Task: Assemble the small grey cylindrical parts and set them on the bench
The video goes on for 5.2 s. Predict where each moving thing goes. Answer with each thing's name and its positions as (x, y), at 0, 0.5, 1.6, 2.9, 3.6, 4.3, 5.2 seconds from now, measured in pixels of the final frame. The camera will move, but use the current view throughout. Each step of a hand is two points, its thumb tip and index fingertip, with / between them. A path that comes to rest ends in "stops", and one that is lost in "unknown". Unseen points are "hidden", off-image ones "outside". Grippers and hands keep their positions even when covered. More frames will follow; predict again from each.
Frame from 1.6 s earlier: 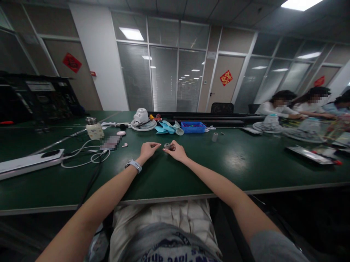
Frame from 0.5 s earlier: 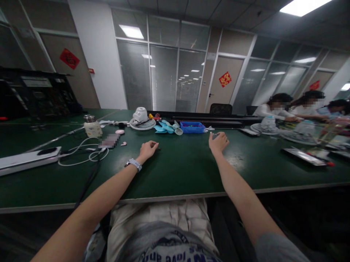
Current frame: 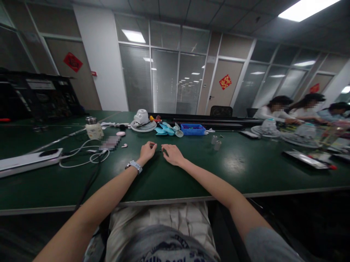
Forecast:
small grey translucent cylinder: (217, 146) (217, 146) (217, 146) (169, 150) (182, 142) hidden (219, 145)
left hand: (156, 144)/(155, 145) (155, 145)/(154, 145) (157, 144)/(157, 149) (168, 145)/(168, 143) (162, 151)/(160, 148) (154, 144)/(156, 150) (153, 145)/(155, 150)
right hand: (163, 153)/(160, 150) (163, 155)/(159, 154) (219, 140)/(218, 137) (164, 154)/(164, 147) (178, 144)/(180, 139) (203, 139)/(206, 133) (179, 147)/(172, 145)

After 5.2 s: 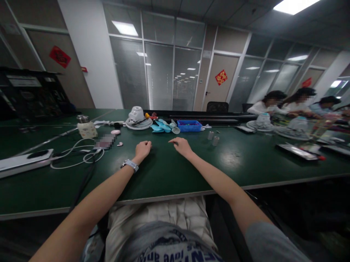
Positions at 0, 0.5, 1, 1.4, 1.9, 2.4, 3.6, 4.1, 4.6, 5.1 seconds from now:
small grey translucent cylinder: (215, 141) (215, 141) (215, 141) (215, 139) (210, 138) (166, 146) (200, 137) (206, 139) (212, 141) (212, 141)
left hand: (149, 142)/(151, 147) (150, 143)/(152, 148) (150, 143)/(152, 148) (151, 143)/(152, 148) (151, 143)/(153, 149) (162, 142)/(162, 142) (159, 148)/(157, 148) (152, 141)/(151, 142) stops
right hand: (176, 143)/(169, 141) (217, 135)/(213, 132) (218, 136)/(214, 133) (213, 138)/(219, 133) (205, 138)/(209, 135) (161, 150)/(164, 143) (195, 138)/(199, 134) (204, 136)/(213, 129) (155, 155)/(154, 149) (166, 145)/(165, 144)

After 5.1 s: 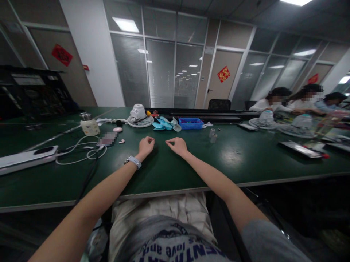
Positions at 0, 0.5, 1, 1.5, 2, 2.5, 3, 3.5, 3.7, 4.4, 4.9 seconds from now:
small grey translucent cylinder: (213, 138) (213, 138) (213, 138) (214, 136) (175, 138) (166, 142) (167, 142) (217, 137) stops
left hand: (153, 141)/(153, 141) (153, 141)/(154, 141) (154, 141)/(154, 141) (154, 142)/(154, 141) (159, 137)/(159, 137) (164, 138)/(164, 138) (161, 146)/(159, 145) (161, 146)/(160, 146) (159, 140)/(157, 141) (154, 137)/(152, 139) (155, 137)/(153, 140)
right hand: (168, 143)/(166, 142) (215, 133)/(214, 131) (215, 133)/(215, 131) (211, 136)/(218, 133) (171, 139)/(175, 129) (161, 146)/(164, 135) (164, 144)/(167, 133) (216, 138)/(222, 133) (213, 136)/(222, 129) (174, 143)/(167, 142) (220, 133)/(217, 128)

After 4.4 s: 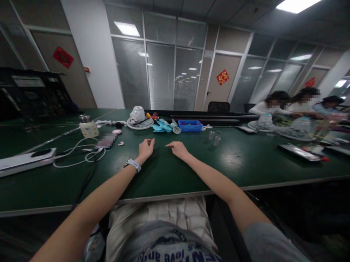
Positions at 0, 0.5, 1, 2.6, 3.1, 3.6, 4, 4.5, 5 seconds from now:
small grey translucent cylinder: (217, 142) (217, 142) (217, 142) (218, 141) (172, 143) (166, 147) (176, 140) (218, 141) (218, 141)
left hand: (153, 139)/(152, 142) (154, 140)/(152, 142) (155, 140)/(153, 142) (156, 141)/(154, 143) (162, 141)/(161, 140) (165, 139)/(164, 140) unknown
right hand: (174, 146)/(166, 144) (220, 135)/(217, 130) (220, 137)/(217, 131) (215, 141)/(219, 138) (167, 147)/(168, 140) (161, 150)/(163, 144) (172, 142)/(174, 137) (216, 141)/(223, 139) (159, 153)/(154, 147)

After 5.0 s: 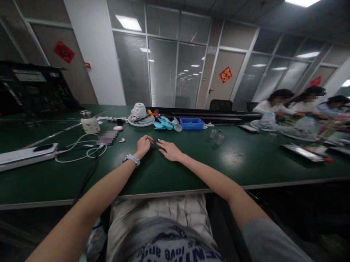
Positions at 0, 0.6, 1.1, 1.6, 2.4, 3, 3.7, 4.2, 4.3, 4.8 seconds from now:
small grey translucent cylinder: (220, 140) (220, 140) (220, 140) (220, 139) (221, 139) (183, 136) (171, 143) (170, 143) (177, 139) (217, 138)
left hand: (147, 140)/(153, 140) (148, 142)/(154, 142) (149, 142)/(154, 143) (149, 143)/(154, 143) (150, 142)/(155, 144) (152, 140)/(157, 140) (168, 139)/(168, 140) (160, 142)/(158, 143) (159, 144)/(158, 145) (161, 146)/(159, 145)
right hand: (159, 150)/(155, 144) (197, 131)/(191, 128) (223, 135)/(218, 131) (223, 134)/(218, 130) (217, 140)/(220, 138) (178, 137)/(181, 134) (165, 145)/(170, 143) (165, 144)/(171, 142) (172, 140)/(177, 139) (214, 138)/(222, 137)

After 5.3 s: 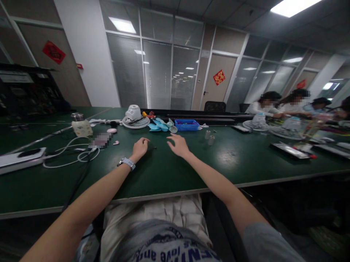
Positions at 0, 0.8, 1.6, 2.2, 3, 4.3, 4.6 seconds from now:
small grey translucent cylinder: (211, 140) (211, 140) (211, 140) (208, 137) (162, 146) (214, 141) (214, 141)
left hand: (145, 141)/(149, 142) (147, 142)/(150, 144) (147, 142)/(151, 144) (148, 142)/(152, 144) (162, 141)/(160, 139) (150, 139)/(149, 140) (147, 139)/(146, 140)
right hand: (169, 142)/(168, 138) (198, 132)/(193, 130) (213, 135)/(211, 132) (204, 138)/(208, 134) (157, 151)/(159, 137) (195, 133)/(200, 124) (155, 151)/(150, 147)

